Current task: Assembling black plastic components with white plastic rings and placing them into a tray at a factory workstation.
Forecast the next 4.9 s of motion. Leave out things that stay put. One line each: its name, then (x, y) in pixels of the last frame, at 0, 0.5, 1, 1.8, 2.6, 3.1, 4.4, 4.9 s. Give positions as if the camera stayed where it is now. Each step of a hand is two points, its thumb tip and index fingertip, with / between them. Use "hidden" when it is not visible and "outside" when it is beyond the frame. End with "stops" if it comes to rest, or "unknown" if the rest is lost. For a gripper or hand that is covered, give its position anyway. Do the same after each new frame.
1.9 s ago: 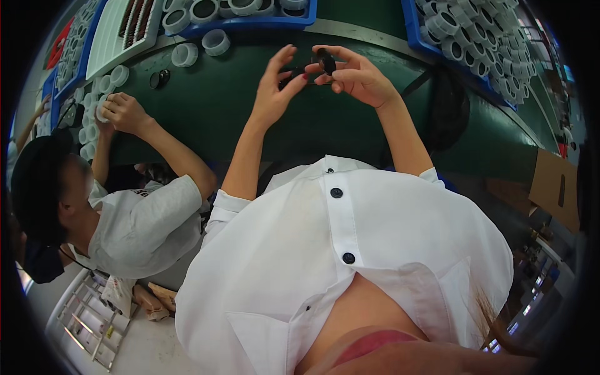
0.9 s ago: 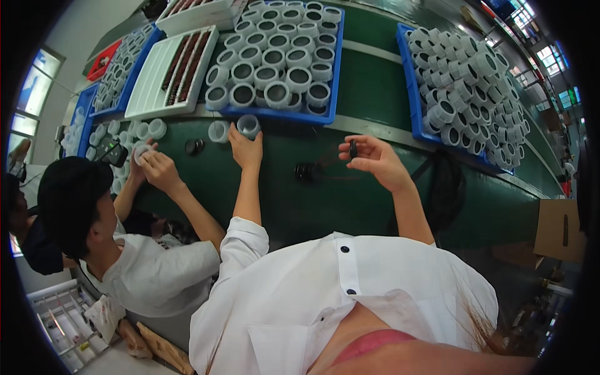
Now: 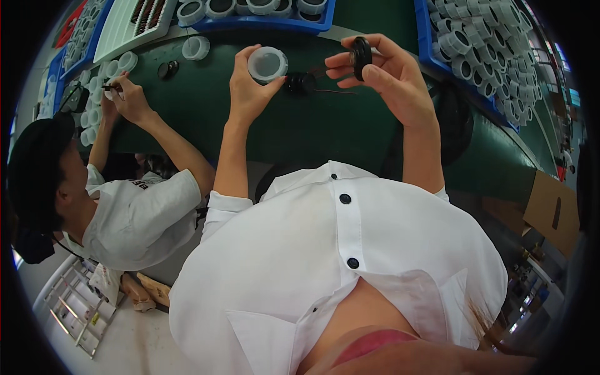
black round speaker with wires: (361, 58) (380, 64) (384, 61) (390, 75) (380, 63) (340, 49) (316, 73) (318, 77)
white plastic ring: (267, 65) (278, 67) (282, 70) (296, 74) (304, 78) (315, 88) (316, 81) (319, 83)
left hand: (279, 78)/(257, 43) (284, 80)/(275, 49) (279, 70)/(284, 53) (308, 90)/(286, 41) (310, 98)/(299, 44) (317, 103)/(312, 57) (309, 77)/(313, 49) (304, 67)/(315, 54)
right hand: (361, 67)/(345, 43) (388, 73)/(361, 44) (396, 71)/(362, 40) (399, 89)/(368, 49) (382, 66)/(363, 43) (343, 62)/(341, 47) (341, 70)/(337, 54) (330, 64)/(322, 56)

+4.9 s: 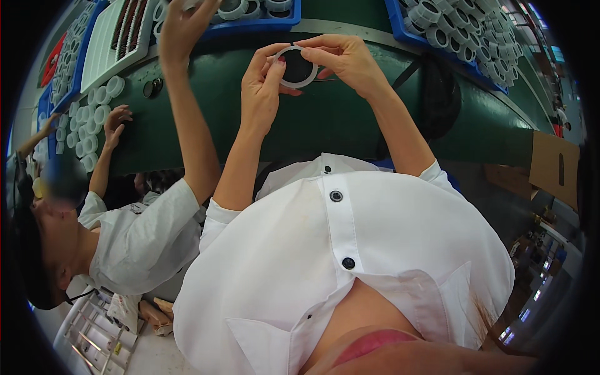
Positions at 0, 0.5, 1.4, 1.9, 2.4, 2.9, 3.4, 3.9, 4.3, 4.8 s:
black round speaker with wires: (295, 66) (296, 70) (293, 70) (292, 75) outside outside hidden hidden hidden hidden
white plastic ring: (295, 67) (296, 71) (293, 71) (292, 76) outside outside hidden hidden hidden hidden
black round speaker with wires: hidden hidden hidden hidden hidden hidden hidden (302, 75) (313, 61) (340, 51)
stack of black speakers: (280, 78) (280, 78) (280, 78) (280, 78) (280, 78) (280, 78) (280, 78) (293, 79) (295, 89) (295, 89)
left hand: (280, 58)/(289, 46) (285, 58)/(291, 50) (282, 64)/(286, 53) (284, 75)/(283, 58) (249, 53)/(231, 41) (240, 117)/(233, 110) (255, 109)/(240, 93) (295, 88)/(290, 70) (279, 73)/(249, 57) (200, 57)/(174, 68)
right hand: (305, 51)/(297, 46) (301, 55)/(297, 53) (305, 69)/(298, 56) (304, 75)/(294, 59) (285, 4)/outside outside (297, 26)/(296, 21) (289, 86)/(294, 68) (313, 66)/(311, 58) (347, 53)/(328, 43)

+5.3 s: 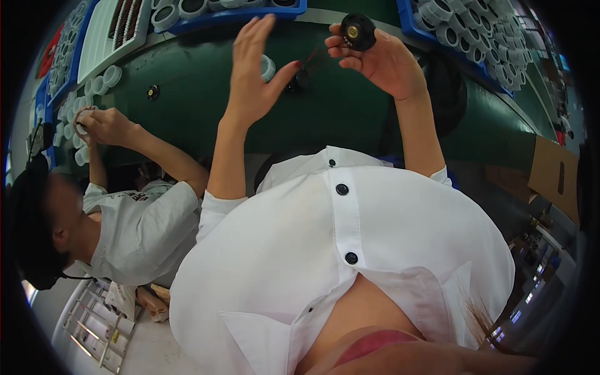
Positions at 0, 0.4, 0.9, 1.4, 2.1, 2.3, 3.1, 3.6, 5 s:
white plastic ring: (266, 67) (266, 67) (271, 56) (315, 41) (325, 47) (325, 52) (321, 48) (325, 36) outside
black round speaker with wires: (357, 32) (397, 24) (359, 26) (380, 18) (332, 23) (329, 34) (313, 45) (314, 39) outside
left hand: (287, 57)/(270, 22) (261, 91)/(264, 87) (281, 71)/(258, 44) (318, 63)/(291, 30) (327, 69)/(309, 32) (331, 77)/(305, 42) (315, 58)/(306, 30) (302, 34)/(303, 19) (259, 45)/(235, 32)
right hand: (379, 30)/(336, 30) (416, 27)/(383, 12) (376, 29)/(339, 20) (398, 23)/(356, 7) (345, 33)/(330, 19) (342, 37)/(337, 29) (337, 59)/(327, 47) (328, 26)/(317, 19) outside

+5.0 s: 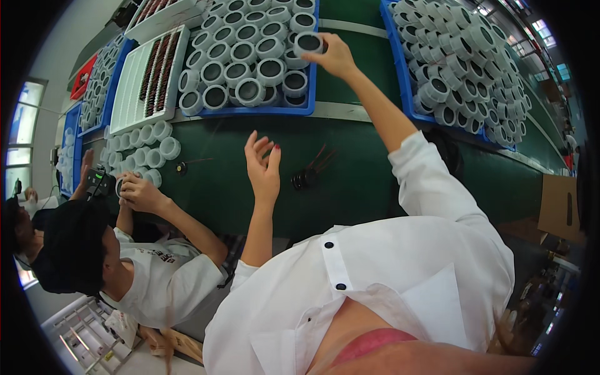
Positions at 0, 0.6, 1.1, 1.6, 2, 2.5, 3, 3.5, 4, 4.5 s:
white plastic ring: hidden hidden hidden (155, 143) (155, 143) (155, 143) (196, 133) (263, 149) stops
left hand: (276, 148)/(255, 131) (189, 136)/(175, 137) (136, 127)/(128, 135) (122, 135)/(110, 144) (125, 138)/(115, 139) (154, 130)/(147, 125) (202, 136)/(202, 124) (285, 168)/(272, 148) (244, 194)/(226, 194) (222, 202)/(204, 204)
right hand: (302, 58)/(313, 41) (322, 65)/(326, 50) (348, 127)/(346, 118) (356, 128)/(355, 123) (360, 125)/(360, 124) (352, 121)/(351, 119) (351, 131)/(349, 126) (362, 152)/(360, 145) (350, 157)/(347, 150) (351, 159)/(348, 152)

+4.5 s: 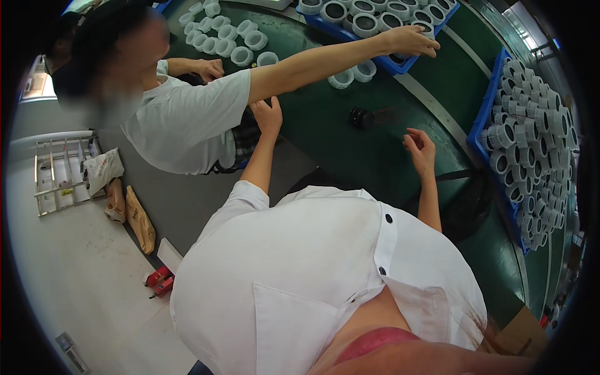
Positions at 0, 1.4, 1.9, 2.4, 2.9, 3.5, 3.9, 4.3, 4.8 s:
white plastic ring: (268, 61) (268, 61) (268, 61) (318, 84) (342, 97) (345, 110) stops
white plastic ring: hidden hidden (230, 36) (288, 54) (361, 91) stops
white plastic ring: hidden hidden (250, 34) (273, 31) (367, 68) stops
white plastic ring: hidden hidden (260, 41) (260, 41) (322, 62) (336, 76) stops
white plastic ring: (242, 56) (242, 56) (242, 56) (242, 56) (242, 56) (242, 56) (242, 56) (330, 93) (331, 91)
white plastic ring: hidden hidden hidden hidden hidden (231, 50) (299, 47) (331, 68) (341, 66)
left hand: (276, 95)/(259, 88) (257, 19)/(242, 20) (236, 28)/(222, 30) (276, 30)/(260, 24) (328, 54)/(317, 42) (246, 44)/(231, 56) (301, 50)/(285, 38) (330, 68)/(316, 55) (355, 133)/(366, 109)
right hand: (407, 136)/(407, 130) (383, 105)/(382, 97) (304, 78)/(305, 46) (295, 87)/(282, 63) (341, 119)/(338, 97) (349, 133)/(346, 111) (399, 94)/(411, 82) (378, 132)/(389, 122) (361, 129)/(373, 121)

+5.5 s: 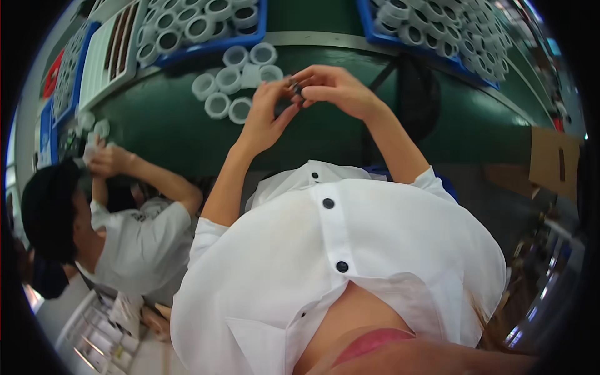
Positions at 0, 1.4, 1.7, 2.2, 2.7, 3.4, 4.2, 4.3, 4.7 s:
stack of black speakers: (288, 97) (273, 105) stops
black round speaker with wires: (297, 92) (298, 53) (296, 57) (293, 56) (264, 80) (267, 91) (258, 86) (258, 89) (249, 84)
white plastic ring: (241, 111) (240, 90) (241, 90) (243, 93) (258, 94) (266, 95) (257, 88) (258, 90) (248, 84)
left hand: (293, 108)/(291, 79) (254, 101)/(231, 73) (255, 103)/(233, 71) (257, 106)/(235, 72) (277, 110)/(256, 77) (258, 97)/(262, 74) (256, 97)/(246, 71) (257, 99)/(248, 73) (249, 94)/(240, 69)
right hand: (306, 91)/(292, 85) (309, 41)/(286, 43) (306, 46)/(281, 47) (302, 47)/(279, 48) (275, 94)/(271, 72) (281, 106)/(271, 92) (267, 94)/(261, 61) (267, 96)/(261, 67) (260, 77)/(250, 66)

